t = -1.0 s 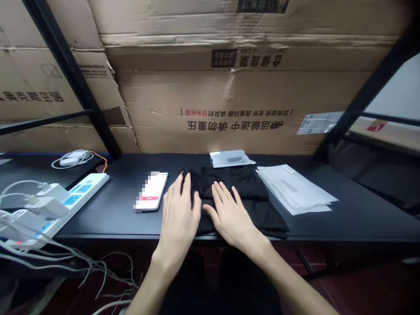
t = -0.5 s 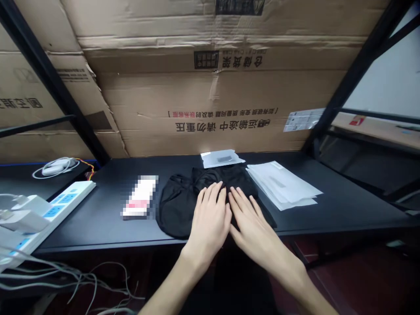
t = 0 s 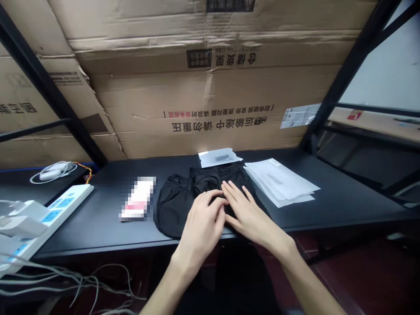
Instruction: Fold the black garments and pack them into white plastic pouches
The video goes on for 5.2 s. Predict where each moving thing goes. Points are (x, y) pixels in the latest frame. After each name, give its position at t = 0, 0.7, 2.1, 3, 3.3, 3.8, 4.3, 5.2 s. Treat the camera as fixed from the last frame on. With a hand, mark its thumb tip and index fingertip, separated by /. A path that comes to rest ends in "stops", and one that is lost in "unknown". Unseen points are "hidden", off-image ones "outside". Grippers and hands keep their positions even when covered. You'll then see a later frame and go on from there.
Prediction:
small black garment: (222, 183) (221, 180) (242, 182) (236, 183) (236, 183) (236, 183) (244, 188) (243, 184)
white plastic pouch: (280, 180) (280, 180) (278, 176) (223, 156) (210, 173) (208, 178) stops
left hand: (219, 206)/(228, 203) (219, 184)/(204, 167) (238, 198)/(239, 177) (213, 159)/(218, 148) (207, 177)/(212, 175) (223, 188)/(238, 182) (232, 189)/(234, 183) (243, 199)/(238, 179)
right hand: (220, 213)/(219, 186) (218, 208)/(221, 187) (273, 178)/(274, 176) (239, 155)/(237, 156) (219, 177)/(217, 175) (254, 200)/(249, 200) (253, 203)/(244, 196) (237, 170)/(234, 170)

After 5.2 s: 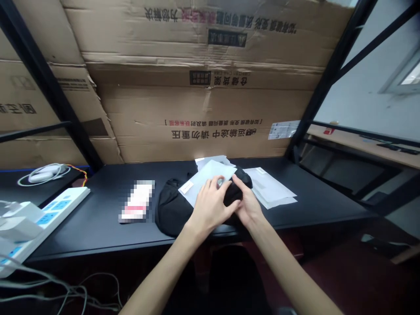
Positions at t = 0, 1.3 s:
small black garment: (237, 186) (219, 200)
left hand: (237, 200)/(232, 183) (200, 192)/(206, 184)
right hand: (232, 174)/(230, 174) (216, 204)/(213, 197)

